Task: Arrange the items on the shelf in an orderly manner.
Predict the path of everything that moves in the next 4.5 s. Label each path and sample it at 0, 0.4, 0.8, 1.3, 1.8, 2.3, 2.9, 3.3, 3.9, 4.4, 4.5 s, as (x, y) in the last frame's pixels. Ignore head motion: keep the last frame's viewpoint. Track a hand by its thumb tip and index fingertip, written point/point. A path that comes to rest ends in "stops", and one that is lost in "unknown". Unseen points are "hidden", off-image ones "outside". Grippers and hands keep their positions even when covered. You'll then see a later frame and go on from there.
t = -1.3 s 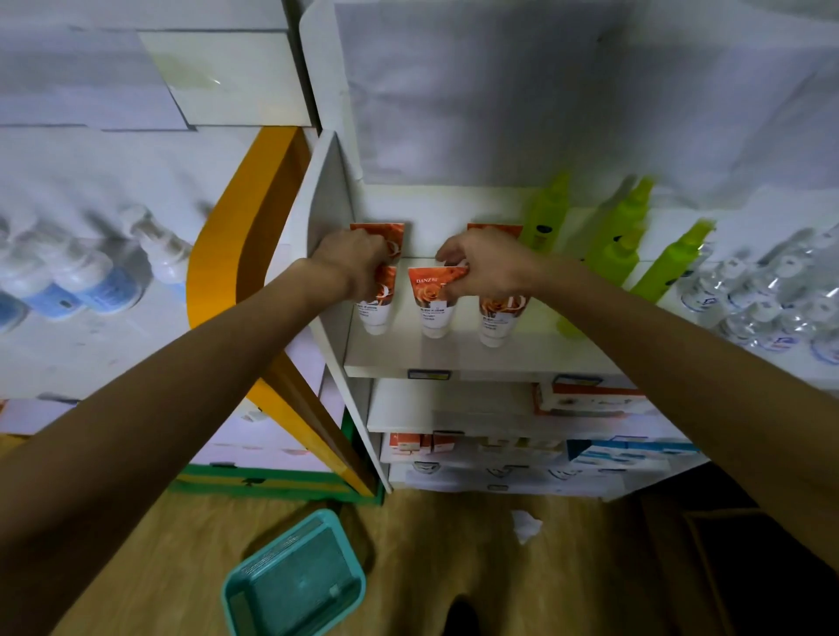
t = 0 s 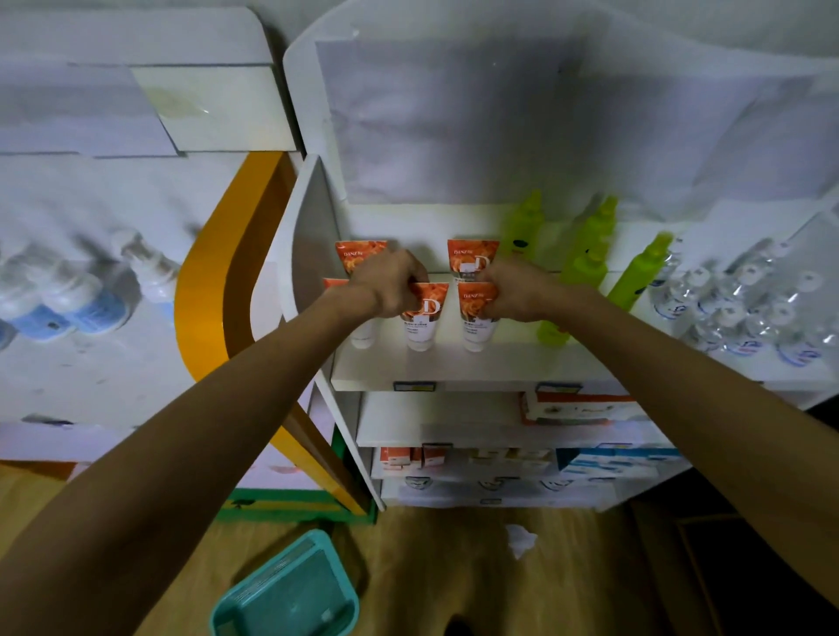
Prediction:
left hand: (418, 303)/(423, 291) (417, 303)/(412, 282) (387, 299)/(380, 265) (380, 304)/(373, 260) (363, 306)/(366, 279) (374, 305)/(367, 266) (377, 267)/(376, 245) (372, 266)/(373, 242) (397, 244)/(400, 211) (369, 303)/(372, 270) (364, 302)/(367, 277)
right hand: (480, 320)/(477, 302) (476, 324)/(470, 293) (484, 318)/(495, 289) (477, 332)/(480, 309) (475, 330)/(478, 309) (495, 278)/(507, 258) (463, 273)/(467, 255) (466, 269)/(472, 255) (459, 237)/(462, 225) (464, 303)/(465, 277) (464, 312)/(464, 283)

